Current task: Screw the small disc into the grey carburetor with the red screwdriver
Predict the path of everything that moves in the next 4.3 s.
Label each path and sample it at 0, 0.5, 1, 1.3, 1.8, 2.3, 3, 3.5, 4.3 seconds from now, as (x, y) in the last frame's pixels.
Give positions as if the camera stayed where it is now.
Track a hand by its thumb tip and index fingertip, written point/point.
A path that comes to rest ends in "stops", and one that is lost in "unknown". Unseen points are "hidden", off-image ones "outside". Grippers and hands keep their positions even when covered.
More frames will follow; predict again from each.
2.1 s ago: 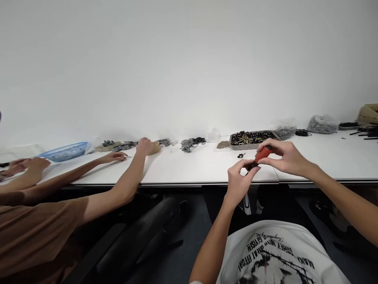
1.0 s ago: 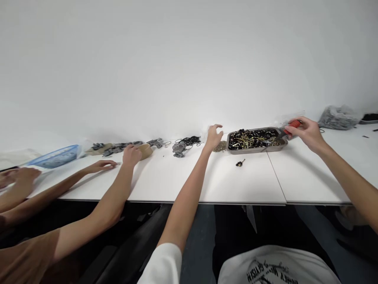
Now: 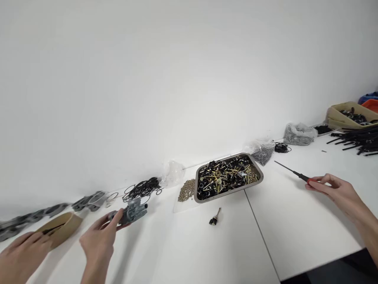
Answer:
red-handled screwdriver: (304, 177) (293, 187) (299, 192) stops
grey carburetor: (164, 218) (223, 231) (250, 246) (248, 256) (247, 248) (245, 245) stops
brass shaft with black end: (215, 219) (215, 219) (215, 219) (215, 219) (214, 219) (225, 268) (223, 259) (223, 245) (231, 245)
right hand: (308, 182)/(320, 188) (295, 192)/(298, 193) (250, 254)/(244, 231) (245, 255)/(241, 234) (246, 246)/(241, 219) (243, 253)/(233, 217) stops

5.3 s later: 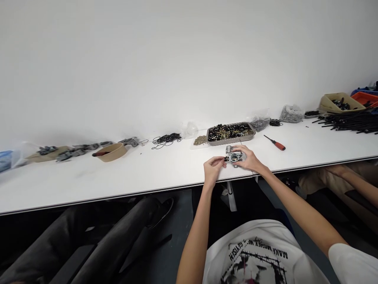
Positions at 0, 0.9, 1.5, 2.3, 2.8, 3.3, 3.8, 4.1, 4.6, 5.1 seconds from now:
red-handled screwdriver: (275, 143) (275, 143) (275, 143) (275, 143) (275, 143) (275, 143) (275, 130) (244, 131) (183, 142) (190, 140)
left hand: (226, 158)/(224, 158) (228, 157)/(227, 157) (227, 161)/(226, 159) (226, 163)/(227, 160) (226, 163)/(227, 161) (225, 162)/(226, 161) (229, 144)/(231, 140) (240, 134)/(243, 127) (183, 136)/(180, 137) (192, 138)/(188, 138)
right hand: (231, 164)/(231, 151) (232, 161)/(231, 149) (239, 137)/(237, 136) (225, 135)/(225, 134) (230, 127)/(232, 128) (264, 144)/(264, 142) (275, 132)/(275, 134) (239, 134)/(237, 133) (258, 145)/(256, 147) (258, 143)/(256, 145)

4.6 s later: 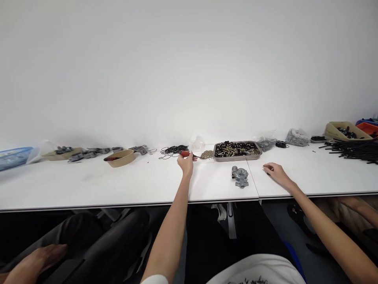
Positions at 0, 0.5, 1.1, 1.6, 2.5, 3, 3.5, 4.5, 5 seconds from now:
red-handled screwdriver: (191, 155) (198, 154) (189, 167) (185, 172) (190, 170) (197, 164) (193, 163) (201, 166) (201, 159)
small brass disc: (269, 173) (269, 173) (269, 173) (269, 173) (269, 173) (269, 173) (269, 173) (261, 170) (242, 169)
tiny screw: hidden hidden (208, 170) (208, 176) (209, 180) (207, 185) (212, 189) (219, 173) (218, 172)
left hand: (192, 150)/(189, 150) (199, 152)/(196, 152) (191, 161)/(186, 164) (187, 167)/(182, 169) (193, 165)/(188, 166) (199, 161)/(192, 148) (193, 153)/(187, 144) (201, 158)/(195, 161) (200, 152)/(195, 153)
right hand: (264, 165)/(262, 166) (264, 163)/(263, 164) (212, 195)/(211, 192) (206, 180)/(208, 176) (208, 181)/(209, 182) (203, 187)/(206, 188) (211, 188)/(213, 179) (261, 171)/(263, 170) (240, 169)/(239, 169)

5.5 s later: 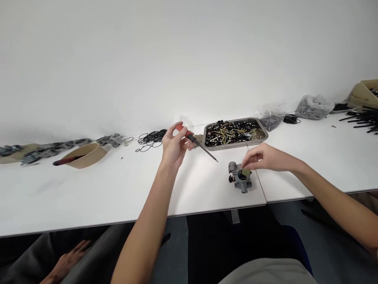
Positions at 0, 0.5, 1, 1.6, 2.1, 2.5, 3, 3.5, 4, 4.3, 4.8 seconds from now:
red-handled screwdriver: (193, 139) (203, 132) (201, 139) (200, 140) (205, 140) stops
small brass disc: (246, 172) (247, 174) (241, 178) stops
tiny screw: (217, 162) (223, 157) (217, 160) (218, 160) (221, 161) stops
left hand: (189, 126)/(182, 122) (201, 119)/(196, 115) (199, 125)/(196, 124) (199, 128)/(195, 127) (202, 129)/(199, 129) (206, 131)/(202, 130) stops
right hand: (242, 170)/(241, 170) (243, 169)/(240, 177) (259, 178)/(242, 186) (259, 173)/(241, 184) (258, 171)/(246, 186) (249, 163)/(239, 172) (237, 175)/(231, 173) (236, 170)/(235, 174) (240, 180)/(242, 182) (239, 178)/(246, 186) (239, 172)/(246, 180)

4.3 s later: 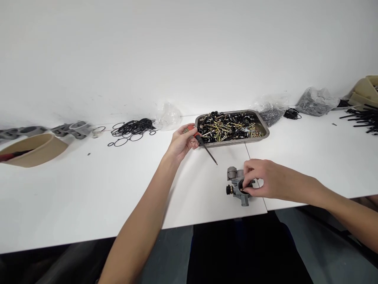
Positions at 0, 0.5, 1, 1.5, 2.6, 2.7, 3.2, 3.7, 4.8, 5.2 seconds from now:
red-handled screwdriver: (200, 140) (199, 139) (199, 140) (200, 140) (194, 135) (191, 132) (198, 93) (221, 126) (233, 141) (233, 141)
grey carburetor: (241, 185) (241, 185) (241, 185) (241, 185) (236, 178) stops
brass shaft with black end: (230, 189) (230, 189) (230, 189) (230, 189) (224, 181) stops
small brass disc: (244, 188) (244, 188) (243, 186) (243, 186) (237, 180) stops
tiny screw: (217, 164) (217, 164) (217, 165) (217, 165) (214, 159) (213, 157) (220, 154) (232, 168) (235, 165) (236, 159)
left hand: (200, 127)/(195, 124) (201, 127)/(195, 125) (201, 128)/(196, 125) (201, 127)/(196, 125) (193, 122)/(189, 118) (187, 117)/(184, 113) (197, 73)/(198, 58) (226, 114)/(225, 93) (243, 130)/(248, 119) (243, 139)/(250, 123)
right hand: (241, 189)/(249, 197) (241, 182)/(248, 191) (239, 182)/(239, 182) (237, 181)/(242, 186) (234, 192)/(226, 174) (235, 191)/(219, 172) (233, 191)/(217, 182) (231, 192)/(218, 182) stops

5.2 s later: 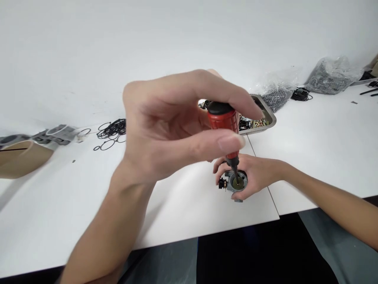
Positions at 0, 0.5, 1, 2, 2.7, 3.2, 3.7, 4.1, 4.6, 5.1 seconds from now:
red-handled screwdriver: (230, 146) (227, 143) (216, 126) (222, 127) (218, 129) (223, 130) (225, 130) stops
grey carburetor: (237, 182) (234, 174) (224, 166) (224, 166) (224, 166) (224, 166) (224, 166) (224, 166) (224, 166) (233, 165)
brass shaft with black end: (223, 184) (220, 178) (212, 171) (212, 171) (212, 171) (212, 171) (212, 171) (212, 171) (212, 171) (222, 160)
small brass disc: (238, 183) (235, 175) (226, 166) (226, 166) (226, 166) (226, 166) (226, 166) (226, 166) (226, 166) (233, 165)
tiny screw: (238, 183) (233, 178) (226, 166) (223, 166) (216, 166) (221, 166) (223, 165) (223, 164) (226, 167) (232, 166)
left hand: (250, 141)/(263, 106) (235, 119)/(260, 84) (234, 103)/(227, 74) (242, 121)/(230, 59) (240, 124)/(245, 73) (242, 124)/(235, 69) (241, 129)/(236, 63) (251, 133)/(247, 62) (243, 127)/(234, 64) (247, 118)/(242, 84)
right hand: (234, 200)/(218, 188) (230, 190)/(214, 182) unknown

